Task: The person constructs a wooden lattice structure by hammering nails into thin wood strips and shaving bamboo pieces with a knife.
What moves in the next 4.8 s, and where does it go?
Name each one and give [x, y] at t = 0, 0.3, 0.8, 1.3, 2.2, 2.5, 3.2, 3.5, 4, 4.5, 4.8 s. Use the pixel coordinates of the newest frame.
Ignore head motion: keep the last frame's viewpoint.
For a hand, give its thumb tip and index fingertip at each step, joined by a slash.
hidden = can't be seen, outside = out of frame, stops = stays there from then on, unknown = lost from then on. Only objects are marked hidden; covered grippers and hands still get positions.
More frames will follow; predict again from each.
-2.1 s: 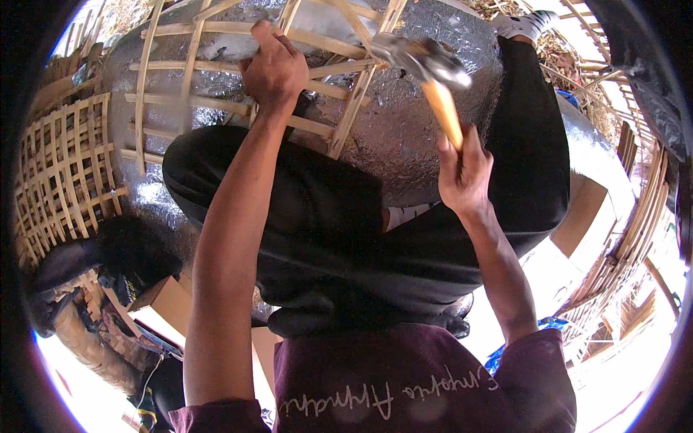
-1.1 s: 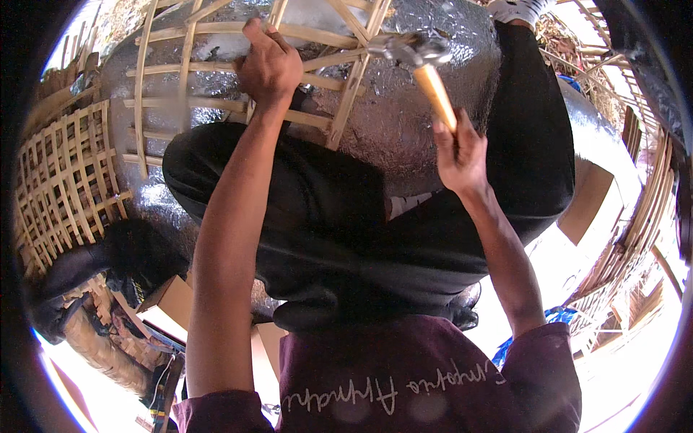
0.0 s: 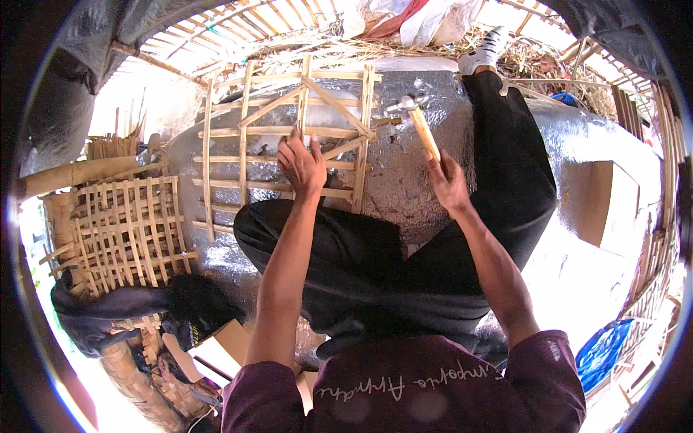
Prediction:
hammer with wooden handle: [426, 135] [427, 136] [411, 152] [410, 154] [398, 168] [397, 166] [392, 168] [431, 136] [478, 134] [479, 131] [468, 132]
left hand: [315, 139]/[296, 131] [334, 166]/[315, 153] [339, 173]/[318, 151] [341, 172]/[320, 147] [346, 177]/[319, 147] [344, 172]/[319, 145] [344, 177]/[319, 149] [339, 176]/[312, 148] [317, 162]/[313, 145] [318, 159]/[313, 144] [323, 171]/[315, 148]
right hand: [427, 155]/[429, 166] [428, 150]/[424, 159] [419, 158]/[422, 163] [418, 162]/[422, 166] [416, 174]/[422, 171] [419, 174]/[427, 170] [413, 176]/[420, 173] [423, 149]/[429, 161] [442, 137]/[436, 146] [440, 138]/[435, 143] [433, 141]/[431, 146]

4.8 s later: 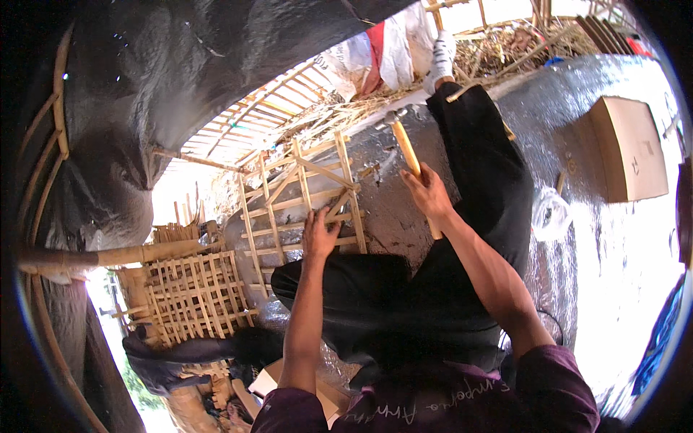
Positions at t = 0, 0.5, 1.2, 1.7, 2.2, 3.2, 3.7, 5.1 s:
hammer with wooden handle: [409, 154] [408, 174] [402, 195] stops
short bamboo piece: [560, 182] [560, 182] hidden hidden hidden hidden [558, 168] [312, 206]
left hand: [338, 225]/[326, 208] [325, 257]/[311, 246] [384, 307]/[377, 299] [314, 289]/[298, 279] [292, 254]/[287, 251] [290, 264]/[288, 261] [289, 261]/[287, 260] [313, 210]/[311, 207]
right hand: [404, 172]/[410, 176] [407, 191]/[414, 189] [408, 217]/[422, 208] [413, 209]/[425, 203] [412, 205]/[419, 201] [553, 169]/[563, 164] [569, 154]/[569, 156] [423, 252]/[422, 239]

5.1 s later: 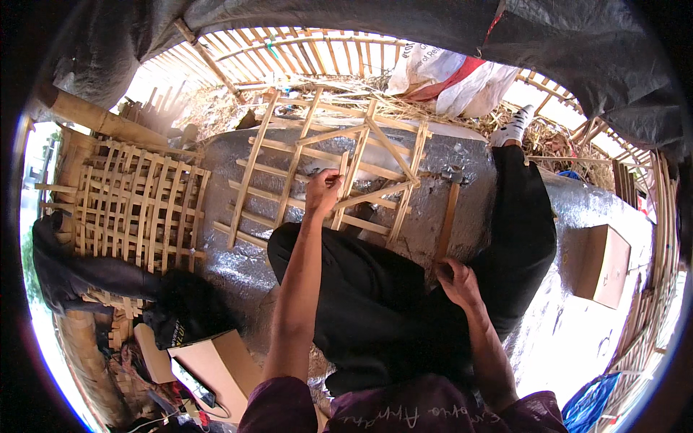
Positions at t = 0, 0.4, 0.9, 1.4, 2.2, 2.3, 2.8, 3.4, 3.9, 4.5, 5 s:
short bamboo piece: [342, 173] [345, 174] [381, 173] [383, 173] [386, 201] [394, 205] [421, 236] [582, 265] hidden hidden hidden
long thin bamboo strip: [571, 159] [571, 159] [571, 159] [571, 159] [571, 159] [571, 159] [571, 159] [571, 159] [571, 159] [571, 159] [586, 165]
left hand: [341, 177]/[337, 172] [345, 178]/[341, 172] [380, 177]/[375, 170] [382, 179]/[377, 160] [384, 208]/[379, 193] [395, 215]/[388, 197] [423, 248]/[415, 225] [409, 228]/[407, 221] [405, 231]/[403, 223] [306, 256]/[299, 247] [320, 247]/[312, 240]
right hand: [439, 271]/[442, 259] [438, 269]/[440, 259] [432, 271]/[437, 261] [433, 273]/[435, 262] [428, 271]/[432, 260] [425, 268]/[430, 257] [427, 263]/[427, 254] [562, 280]/[558, 277] [561, 262]/[566, 261] [516, 170]/[518, 161] [557, 153]/[558, 149]

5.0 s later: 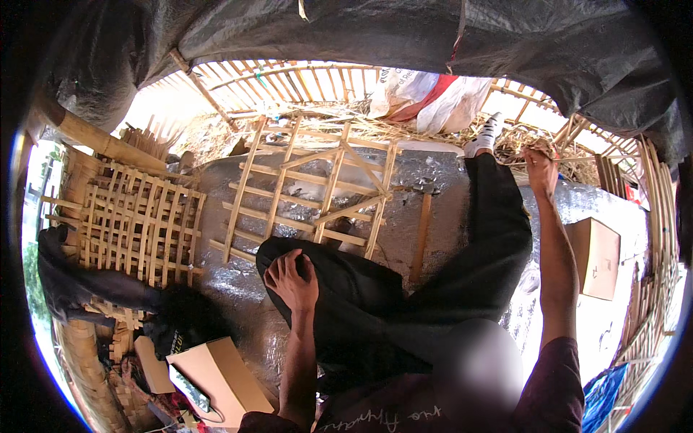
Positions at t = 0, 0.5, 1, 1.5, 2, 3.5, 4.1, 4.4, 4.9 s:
long thin bamboo strip: [554, 159] [611, 93] [471, 176] [285, 206] [285, 174] [254, 155] [260, 161] [259, 159] [262, 164]
left hand: [303, 260]/[295, 253] [299, 263]/[294, 257] [305, 264]/[300, 258] [293, 205]/[293, 201] [301, 191]/[296, 185] [301, 191]/[295, 188] stops

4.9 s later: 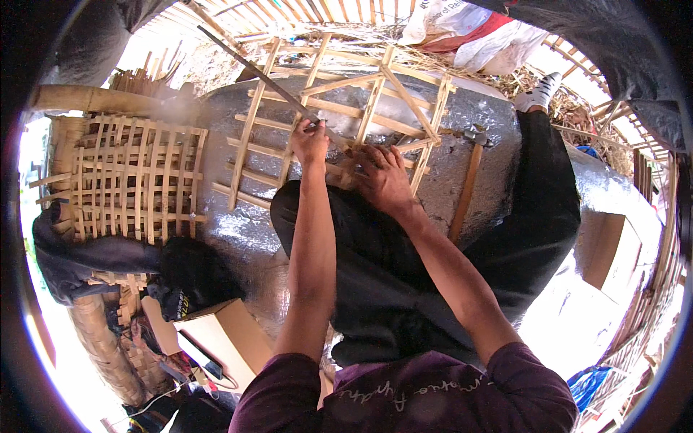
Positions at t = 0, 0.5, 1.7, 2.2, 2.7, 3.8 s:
left hand: [324, 122]/[313, 120] [322, 123]/[307, 118] [327, 122]/[307, 110] [328, 122]/[306, 109] [332, 123]/[306, 108] [316, 109]/[305, 104]

